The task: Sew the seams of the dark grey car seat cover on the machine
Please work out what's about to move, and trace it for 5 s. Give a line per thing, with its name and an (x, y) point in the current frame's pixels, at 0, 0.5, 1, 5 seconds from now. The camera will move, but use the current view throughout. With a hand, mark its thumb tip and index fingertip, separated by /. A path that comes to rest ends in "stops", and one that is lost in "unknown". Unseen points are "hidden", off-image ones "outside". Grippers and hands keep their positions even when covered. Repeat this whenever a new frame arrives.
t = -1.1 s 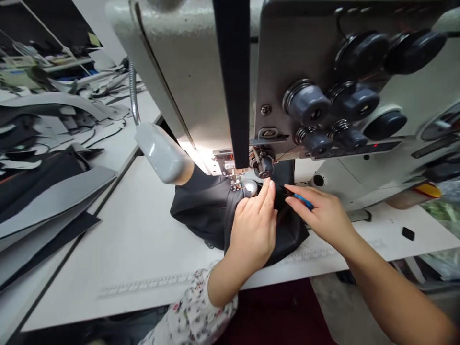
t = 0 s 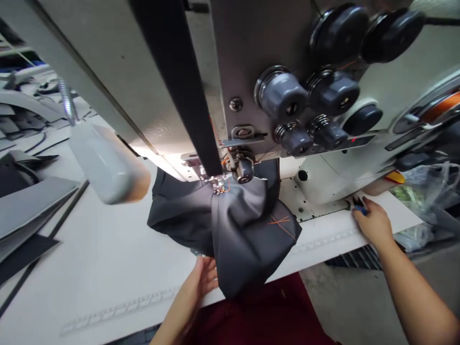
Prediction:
dark grey car seat cover: (226, 225) (238, 236) (227, 247) (224, 229)
left hand: (206, 248)/(223, 258) (159, 212)/(167, 209) unknown

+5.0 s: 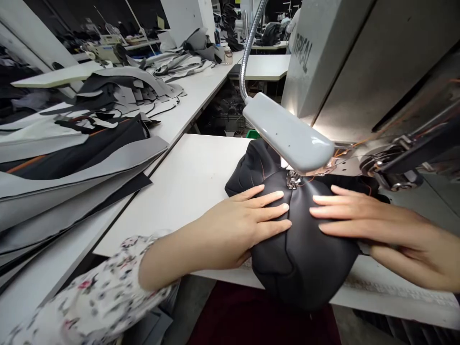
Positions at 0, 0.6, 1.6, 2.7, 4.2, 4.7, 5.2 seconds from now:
dark grey car seat cover: (298, 225) (296, 222) (298, 219) (295, 216) (296, 214) (293, 214) (289, 211)
left hand: (256, 248)/(294, 231) (274, 238)/(290, 224) (276, 198)/(294, 201) (283, 249)/(298, 227) (279, 211)/(285, 215) (279, 210)/(292, 210) (276, 211)/(277, 220)
right hand: (355, 245)/(317, 235) (329, 223)/(313, 226) (340, 219)/(326, 207) (325, 232)/(304, 236) (333, 257)/(309, 244) (335, 258)/(309, 236) (298, 247)/(285, 216)

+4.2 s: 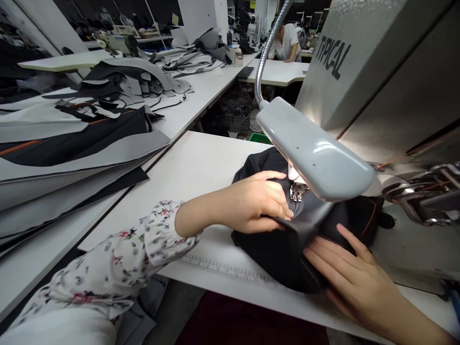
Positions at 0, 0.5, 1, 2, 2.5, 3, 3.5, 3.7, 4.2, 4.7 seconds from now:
dark grey car seat cover: (298, 230) (296, 231) (292, 226) (293, 225) (302, 222) (297, 220) (285, 209) (274, 216) (273, 208) (272, 210)
left hand: (282, 226)/(287, 230) (281, 225)/(295, 225) (277, 225)/(278, 235) (296, 227)/(290, 229) (303, 231)/(303, 226) (308, 238)/(303, 223) (290, 224)/(296, 221) (284, 220)/(292, 220) (289, 224)/(297, 223) (291, 223)/(301, 221)
right hand: (335, 281)/(310, 264) (341, 287)/(314, 260) (299, 268)/(289, 233) (324, 254)/(300, 226) (327, 237)/(305, 219) unknown

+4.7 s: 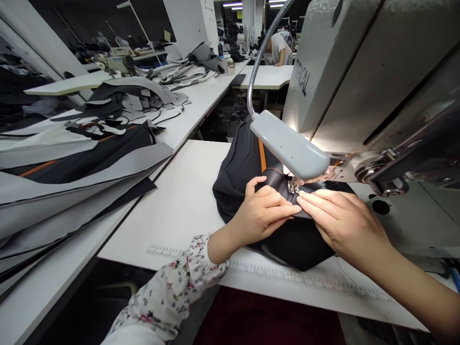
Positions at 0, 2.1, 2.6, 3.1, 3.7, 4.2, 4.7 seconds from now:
dark grey car seat cover: (273, 203) (257, 201) (263, 204) (266, 201) (268, 199) (268, 194) (267, 192)
left hand: (290, 213)/(300, 210) (287, 289)/(280, 233) (349, 296)/(300, 216) (345, 293)/(300, 218) (330, 270)/(308, 214) (329, 244)/(315, 204) (316, 259)/(313, 215)
right hand: (316, 209)/(300, 202) (309, 254)/(299, 233) unknown

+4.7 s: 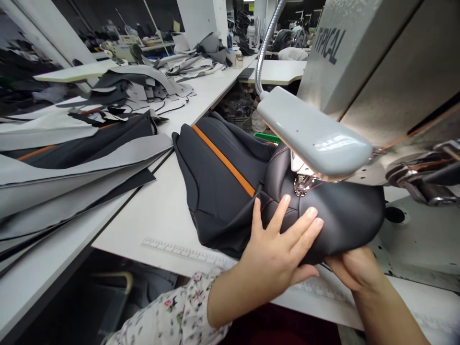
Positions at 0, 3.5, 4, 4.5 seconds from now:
dark grey car seat cover: (270, 190) (254, 172) (251, 190) (276, 218)
left hand: (321, 268)/(321, 219) (272, 217)/(277, 195) (222, 204)/(217, 213) (250, 214)/(245, 185)

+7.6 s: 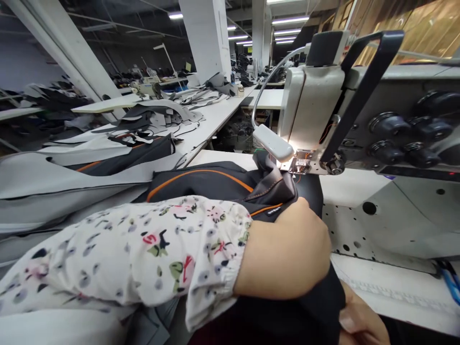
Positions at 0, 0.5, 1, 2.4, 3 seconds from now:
dark grey car seat cover: (241, 196) (231, 191) (257, 210) (254, 224) (249, 226)
left hand: (293, 242)/(294, 246) (289, 238)/(284, 219) (298, 295)/(281, 234) (286, 241)/(292, 199) (271, 223)/(293, 198)

